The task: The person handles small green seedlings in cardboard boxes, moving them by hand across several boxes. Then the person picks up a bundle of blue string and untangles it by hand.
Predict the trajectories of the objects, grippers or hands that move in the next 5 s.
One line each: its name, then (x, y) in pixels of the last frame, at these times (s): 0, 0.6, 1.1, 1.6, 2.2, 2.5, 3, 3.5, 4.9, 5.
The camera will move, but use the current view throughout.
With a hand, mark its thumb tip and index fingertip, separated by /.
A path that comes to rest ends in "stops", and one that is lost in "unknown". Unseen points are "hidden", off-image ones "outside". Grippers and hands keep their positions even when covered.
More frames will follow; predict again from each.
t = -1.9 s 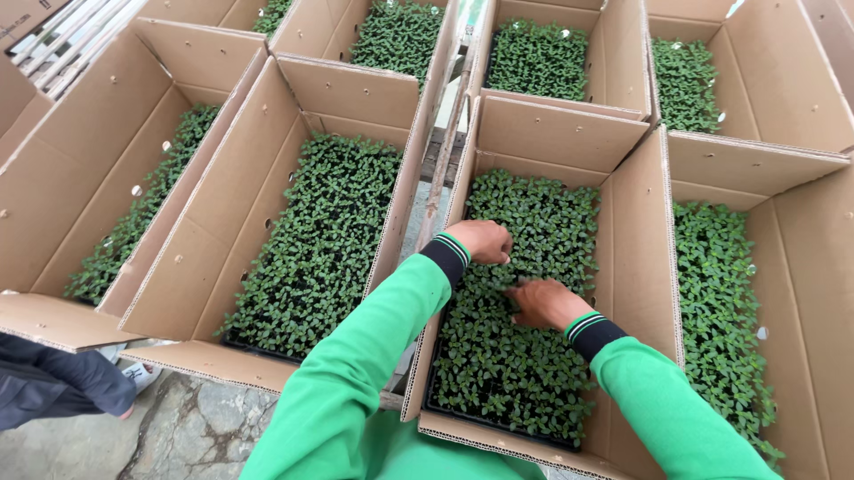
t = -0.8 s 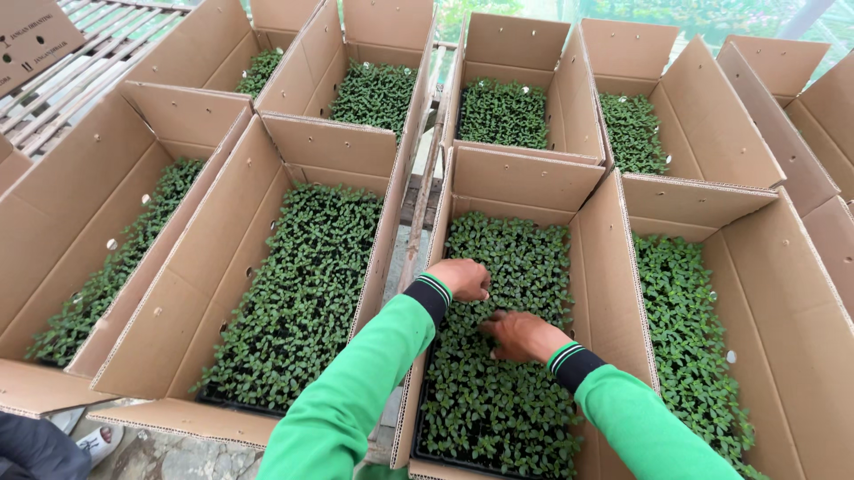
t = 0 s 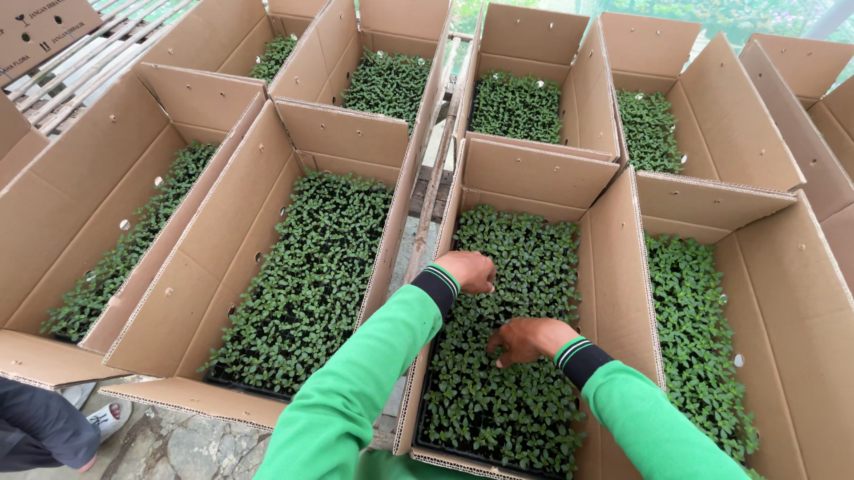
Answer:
left hand: (490, 292)/(486, 284) (491, 293)/(487, 285) (493, 293)/(489, 284) (495, 293)/(491, 285) (496, 292)/(492, 284) (497, 291)/(493, 285) (499, 293)/(495, 284) (499, 290)/(492, 283) (507, 298)/(492, 294) (509, 298)/(495, 294)
right hand: (500, 368)/(491, 351) (496, 362)/(489, 347) (501, 356)/(488, 332) (506, 361)/(494, 332) (501, 354)/(481, 317) (506, 363)/(492, 339) (501, 355)/(492, 330) (503, 356)/(497, 337) (503, 348)/(498, 321) (508, 360)/(508, 349)

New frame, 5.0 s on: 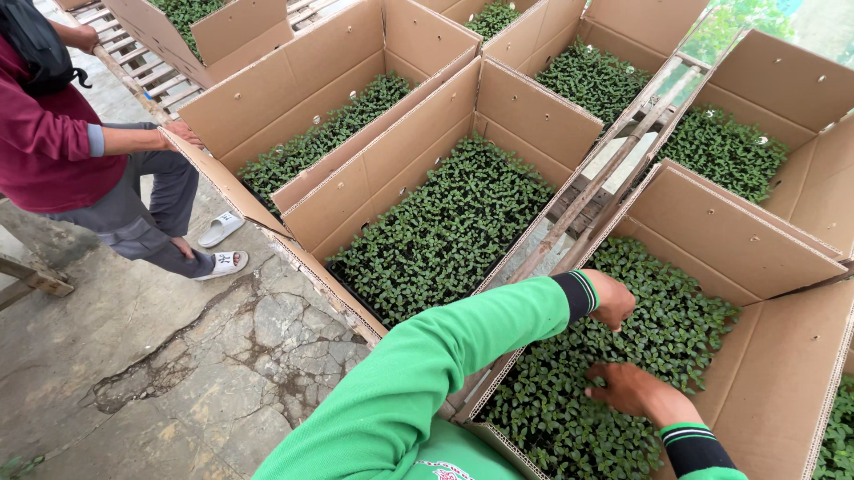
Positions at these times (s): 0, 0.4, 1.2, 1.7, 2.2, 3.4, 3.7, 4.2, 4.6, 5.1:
left hand: (616, 332)/(601, 322) (614, 332)/(599, 322) (620, 333)/(604, 324) (621, 333)/(607, 323) (619, 329)/(604, 318) (605, 325)/(596, 314) (605, 324)/(594, 313) (599, 327)/(596, 317) (585, 311)/(584, 305) (580, 308)/(584, 303)
right hand: (589, 391)/(590, 379) (586, 383)/(585, 355) (582, 408)/(578, 384) (583, 393)/(582, 349) (577, 398)/(572, 376) (574, 400)/(591, 401) (590, 409)/(593, 403) (589, 375)/(587, 337) (583, 359)/(594, 369) (603, 369)/(611, 371)

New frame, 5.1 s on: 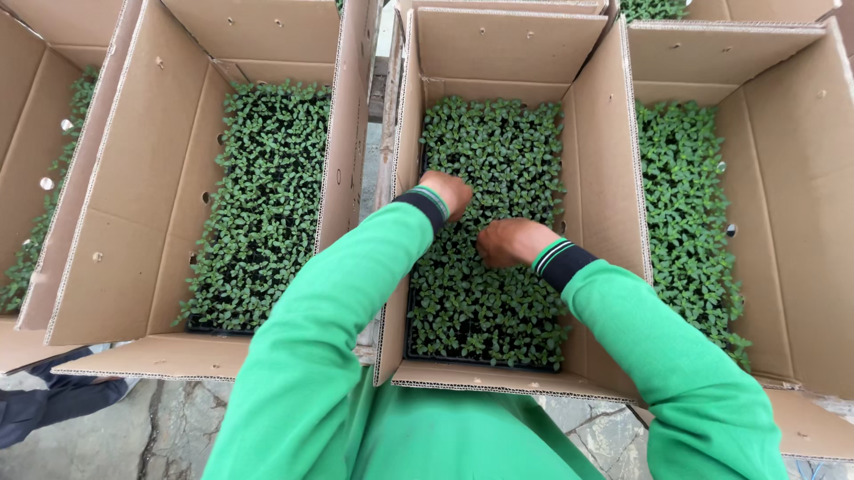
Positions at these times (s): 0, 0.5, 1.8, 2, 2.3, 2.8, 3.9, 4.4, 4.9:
left hand: (450, 213)/(453, 205) (498, 211)/(491, 205) (494, 195)/(495, 188) (493, 198)/(493, 191) (495, 191)/(494, 185) (483, 201)/(483, 194) (491, 209)/(487, 199) stops
right hand: (489, 259)/(497, 256) (476, 273)/(488, 265) (501, 264)/(496, 244) (501, 251)/(491, 213) (503, 266)/(495, 248) (494, 266)/(486, 244) (492, 269)/(481, 243) (489, 269)/(476, 246) (484, 266)/(468, 238)

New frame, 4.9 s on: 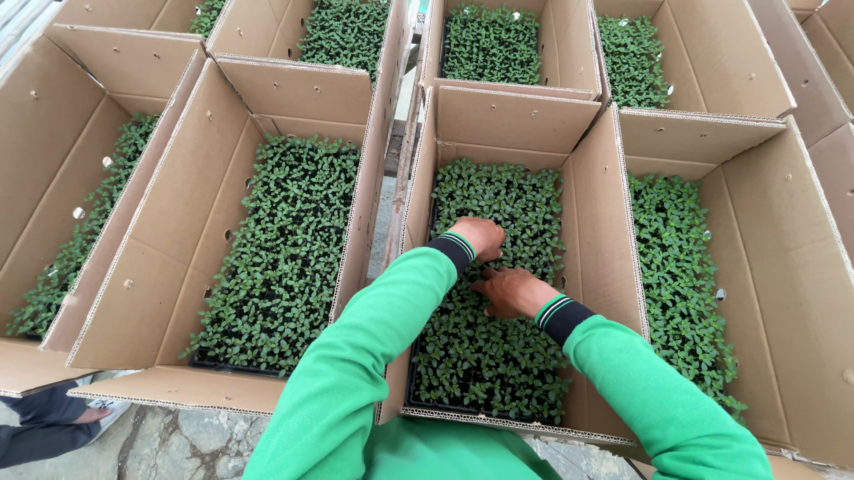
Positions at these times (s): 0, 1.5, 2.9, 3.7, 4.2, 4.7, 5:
left hand: (498, 255)/(490, 246) (515, 251)/(514, 244) (338, 323)/(327, 295) outside outside outside outside
right hand: (488, 314)/(473, 285) (489, 312)/(473, 288) (396, 325)/(386, 319) outside outside outside outside

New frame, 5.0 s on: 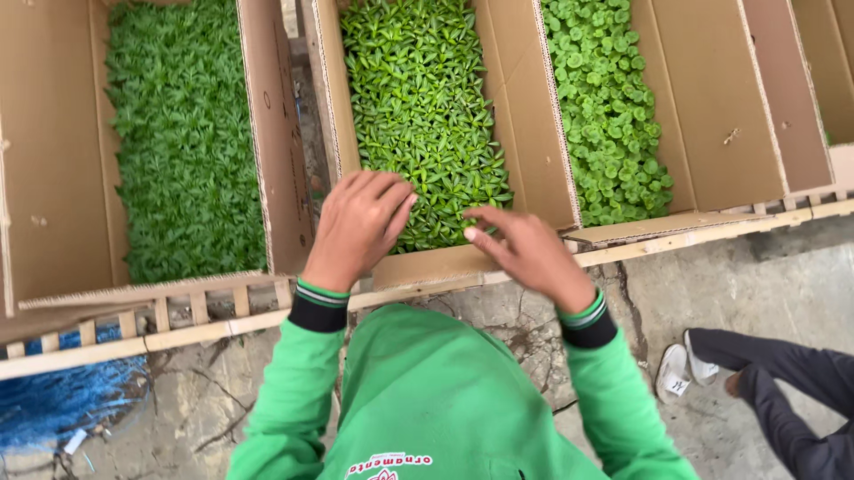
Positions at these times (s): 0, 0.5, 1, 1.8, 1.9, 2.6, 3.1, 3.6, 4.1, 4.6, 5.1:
open cardboard box of narrow-leaved seedlings: (430, 117) (495, 90) stops
left hand: (412, 200)/(407, 192) (465, 93)/(459, 90) (462, 102)/(455, 94) (465, 113)/(461, 100) (464, 112)/(459, 99) (475, 109)/(469, 95) (476, 111)/(473, 95) (476, 108)/(472, 92) (480, 105)/(474, 91) (504, 76)/(505, 56) (508, 72)/(513, 53)
right hand: (468, 231)/(467, 209) (464, 159)/(469, 130) (484, 175)/(485, 164) (488, 166)/(485, 152) (487, 169)/(483, 156) (491, 187)/(478, 167) (495, 191)/(488, 180) (498, 180)/(494, 168) (500, 174)/(496, 150) (508, 148)/(511, 118) (505, 147)/(507, 108)

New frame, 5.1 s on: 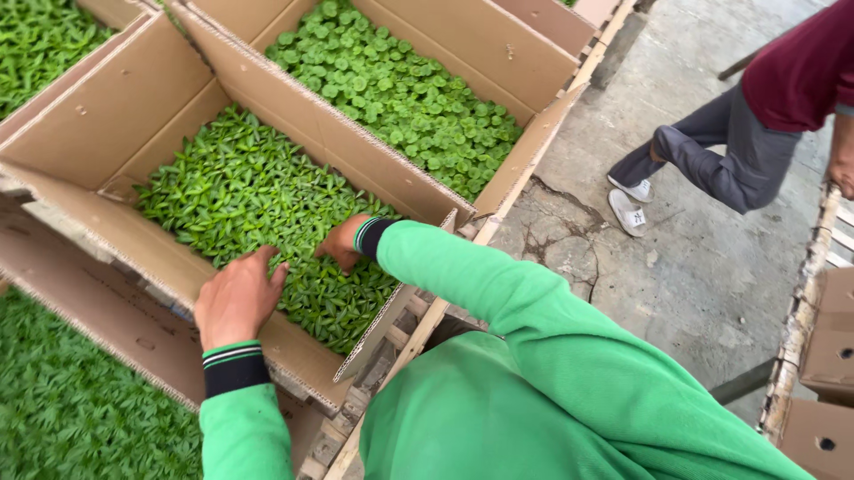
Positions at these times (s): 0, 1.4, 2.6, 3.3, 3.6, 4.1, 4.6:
left hand: (283, 266)/(271, 252) (273, 265)/(258, 253) (269, 277)/(255, 270) (274, 273)/(261, 263) (273, 273)/(259, 261) (276, 279)/(262, 267) (280, 270)/(268, 256)
right hand: (349, 274)/(316, 256) (342, 275)/(338, 262) (350, 298)/(327, 284) (341, 289)/(321, 275) (332, 282)/(313, 271) (327, 286)/(311, 275) (334, 288)/(316, 272)

